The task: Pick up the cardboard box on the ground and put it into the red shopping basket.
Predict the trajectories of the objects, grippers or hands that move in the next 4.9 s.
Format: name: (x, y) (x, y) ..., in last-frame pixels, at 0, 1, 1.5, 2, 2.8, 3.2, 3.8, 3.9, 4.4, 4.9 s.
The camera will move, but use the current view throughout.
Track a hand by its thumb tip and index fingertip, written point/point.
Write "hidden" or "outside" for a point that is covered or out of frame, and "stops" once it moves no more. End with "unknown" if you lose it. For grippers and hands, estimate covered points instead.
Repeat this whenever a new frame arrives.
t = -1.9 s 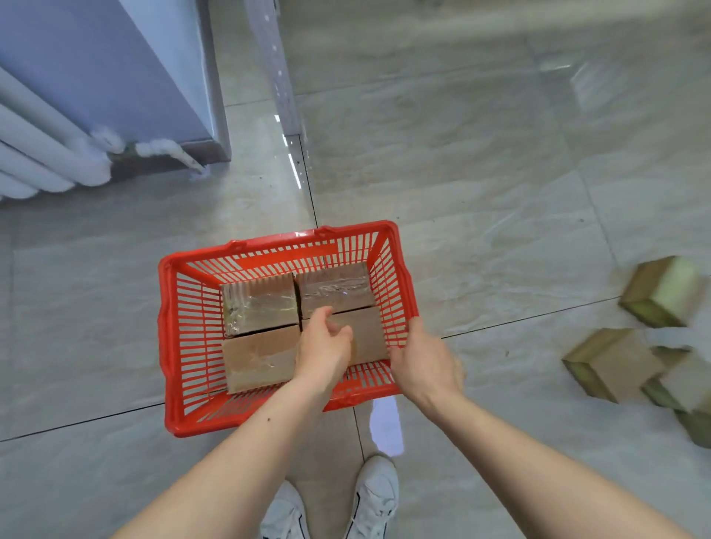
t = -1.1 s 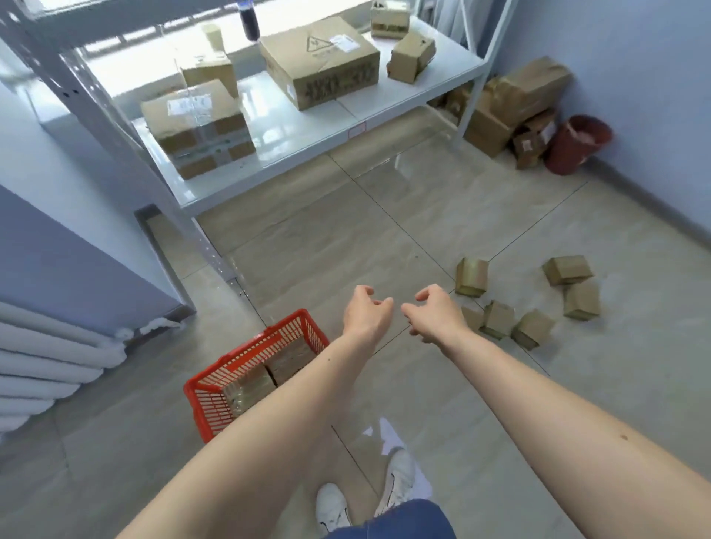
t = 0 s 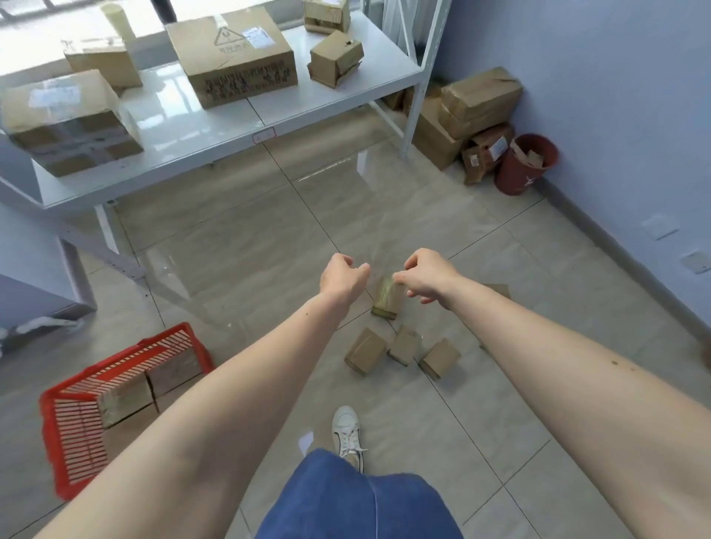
brown cardboard box with clear tape: (366, 350) (366, 350) (365, 351) (361, 343) (289, 304) (173, 386) outside outside outside outside
left hand: (364, 264)/(350, 262) (353, 324)/(341, 328) (357, 351)/(348, 359) (354, 343)/(342, 351) (279, 318)/(249, 333) (157, 417)/(111, 431) outside outside outside outside
right hand: (398, 275)/(403, 273) (381, 307)/(384, 303) (371, 335)/(377, 331) (367, 329)/(372, 329) (300, 286)/(303, 268) (183, 374)/(194, 344) outside/(26, 426) outside/(1, 412) outside outside/(5, 359)

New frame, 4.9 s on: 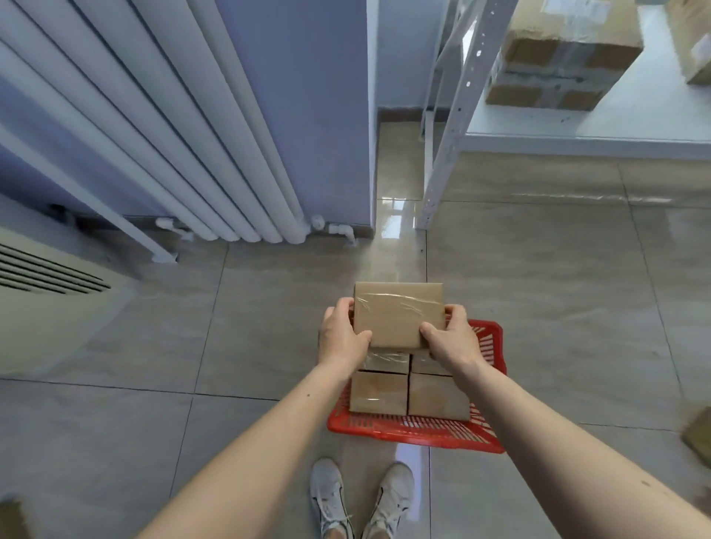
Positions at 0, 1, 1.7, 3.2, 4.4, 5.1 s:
brown cardboard box with clear tape: (399, 315) (379, 346) (389, 352) stops
left hand: (368, 335)/(360, 306) (362, 355)/(355, 336) (407, 313)/(397, 298) outside outside outside/(710, 445)
right hand: (422, 325)/(438, 309) (392, 355)/(405, 344) (432, 329)/(444, 325) outside outside outside

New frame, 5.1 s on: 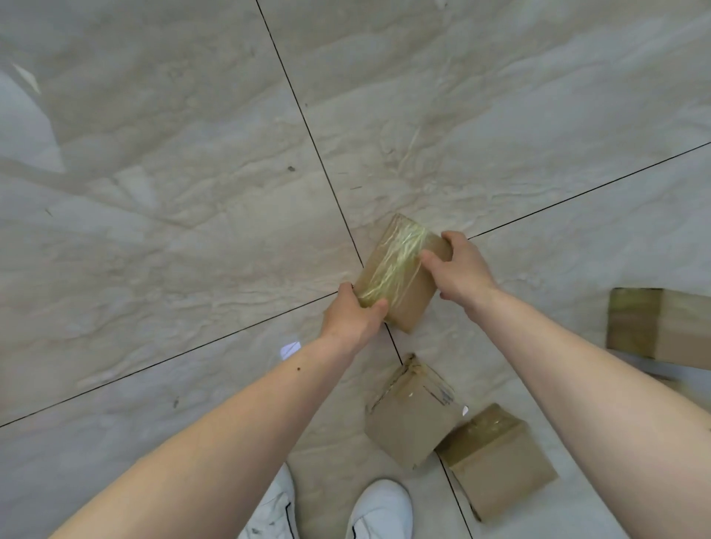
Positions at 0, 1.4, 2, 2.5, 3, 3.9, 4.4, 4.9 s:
cardboard box with yellowish tape: (401, 271) hidden hidden hidden hidden outside outside outside

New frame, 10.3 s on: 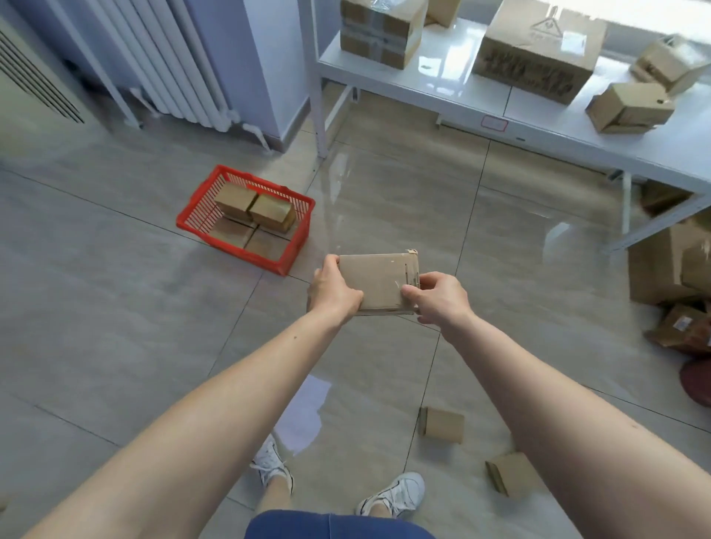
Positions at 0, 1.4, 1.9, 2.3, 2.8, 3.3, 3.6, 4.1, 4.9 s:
small cardboard box with black print: (378, 282) (157, 122) (181, 161) (210, 208) (219, 226) (214, 219) stops
left hand: (357, 292)/(342, 263) (122, 109)/(121, 100) (157, 147)/(166, 132) (194, 202)/(198, 192) (205, 217)/(213, 211) (203, 209)/(207, 206) (195, 183)/(200, 179) (178, 122)/(187, 131) (271, 193)/(259, 196)
right hand: (401, 287)/(407, 287) (148, 114)/(174, 111) (176, 158)/(189, 166) (206, 207)/(213, 213) (215, 227)/(223, 235) (210, 222)/(222, 228) (212, 201)/(221, 208) (188, 149)/(189, 152) (287, 241)/(288, 247)

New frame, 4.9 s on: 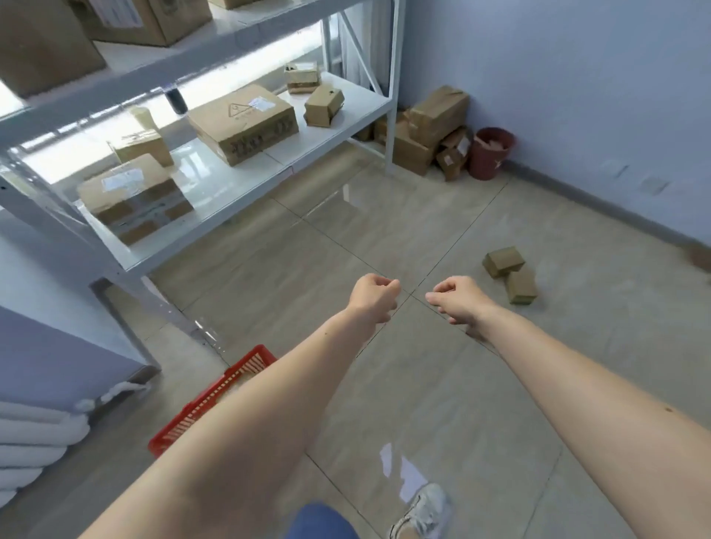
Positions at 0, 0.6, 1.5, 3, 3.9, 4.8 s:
plain brown cardboard box: (475, 332) (475, 332) (475, 332) (481, 291) (483, 226) (282, 336)
left hand: (395, 283)/(397, 291) (508, 197)/(501, 204) (506, 204)/(504, 210) (486, 285)/(474, 298) (510, 216)/(505, 243) (285, 344)/(274, 359)
right hand: (424, 295)/(432, 295) (532, 204)/(537, 205) (530, 198)/(533, 194) (491, 275)/(481, 270) (496, 196)/(474, 194) (294, 324)/(296, 326)

